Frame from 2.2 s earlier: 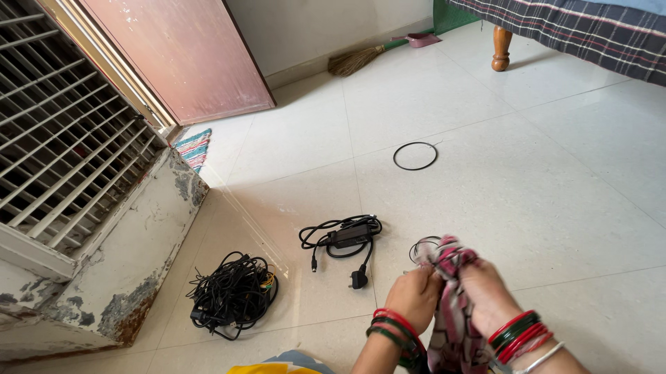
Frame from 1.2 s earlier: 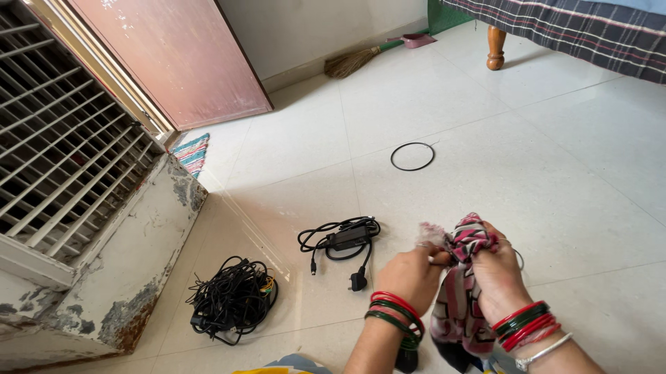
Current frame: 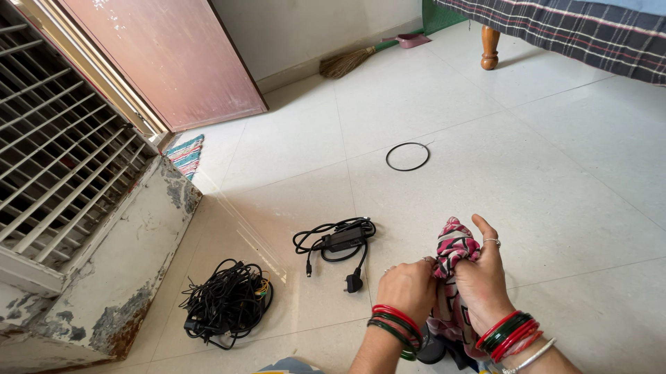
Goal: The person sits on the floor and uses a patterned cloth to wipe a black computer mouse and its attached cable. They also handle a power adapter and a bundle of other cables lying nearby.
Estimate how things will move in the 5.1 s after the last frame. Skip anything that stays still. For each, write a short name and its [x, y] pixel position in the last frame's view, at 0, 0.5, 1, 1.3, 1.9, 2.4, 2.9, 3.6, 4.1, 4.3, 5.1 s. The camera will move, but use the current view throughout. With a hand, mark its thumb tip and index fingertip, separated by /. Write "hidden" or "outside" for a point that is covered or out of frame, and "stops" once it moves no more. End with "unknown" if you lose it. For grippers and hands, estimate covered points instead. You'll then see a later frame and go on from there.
pink patterned cloth: [452, 278] [473, 277] [475, 280] [459, 285] [480, 283] [458, 287] [449, 291] [452, 291] [461, 296] [490, 290] [461, 290]
black wired computer mouse: [430, 349] [416, 328] [413, 328] [417, 331] [412, 328] [414, 335] [419, 331] [387, 263] [384, 261] [408, 330] [409, 341]
left hand: [434, 272]/[434, 272] [411, 275]/[400, 256] [404, 272]/[405, 290] [419, 276]/[409, 255] [394, 271]/[400, 283] [429, 268]/[429, 268] [432, 276]/[431, 270] [435, 280]/[428, 282] [426, 275]/[434, 282] [388, 278]/[397, 288] [427, 290]/[420, 279]
right hand: [454, 263]/[472, 218] [487, 252]/[504, 212] [493, 245]/[504, 211] [468, 261]/[468, 225] [501, 244]/[502, 221] [465, 260]/[466, 230] [455, 266]/[450, 233] [458, 268]/[453, 231] [483, 242]/[481, 221] [517, 227]/[525, 209] [468, 254]/[466, 225]

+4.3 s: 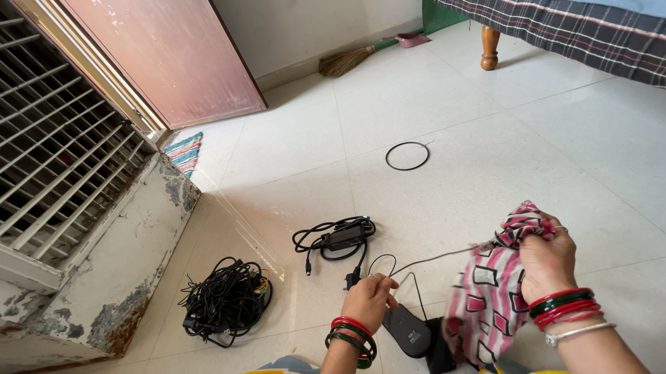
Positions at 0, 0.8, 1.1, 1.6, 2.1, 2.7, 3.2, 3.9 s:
pink patterned cloth: [491, 291] [463, 291] [470, 290] [470, 321] stops
left hand: [388, 277]/[397, 288] [426, 290]/[419, 279] [412, 268]/[420, 270] [410, 260]/[411, 264] [394, 224]/[409, 241] [386, 214]/[401, 221] [369, 205]/[384, 216] [436, 263]/[425, 291]
right hand: [517, 228]/[525, 210] [468, 255]/[467, 226] [487, 247]/[487, 222] [425, 270]/[418, 251] [422, 258]/[416, 260] [414, 271]/[404, 281] [430, 265]/[430, 294] [444, 239]/[443, 261]

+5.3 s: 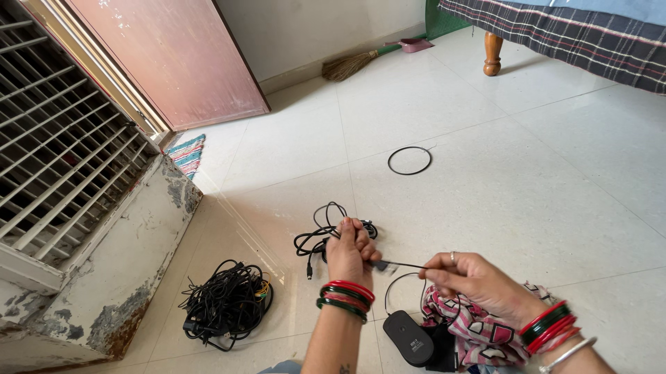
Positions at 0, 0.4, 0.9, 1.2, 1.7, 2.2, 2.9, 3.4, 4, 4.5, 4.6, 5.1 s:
black wired computer mouse: [408, 338] [413, 338] [410, 337] [411, 339] [414, 341] [423, 347] [424, 341] [425, 349] [421, 306] [415, 261] [410, 260] [386, 265]
left hand: [348, 218]/[361, 231] [425, 261]/[432, 283] [362, 227]/[372, 240] [376, 229]/[386, 242] [367, 228]/[379, 244] [422, 291]/[421, 307] [406, 268]/[408, 277] [382, 256]/[389, 261] [374, 255]/[380, 258] [395, 266]/[403, 277] [387, 256]/[401, 272] [390, 254]/[399, 260]
right hand: [429, 271]/[420, 278] [435, 260]/[436, 271] [449, 248]/[442, 259] [419, 264]/[410, 274] [409, 277]/[414, 308] [428, 285]/[418, 287] [420, 283]/[420, 302] [411, 303]/[417, 311] [424, 291]/[429, 286] [427, 273]/[421, 255] [422, 280]/[413, 258] [416, 291]/[403, 279]

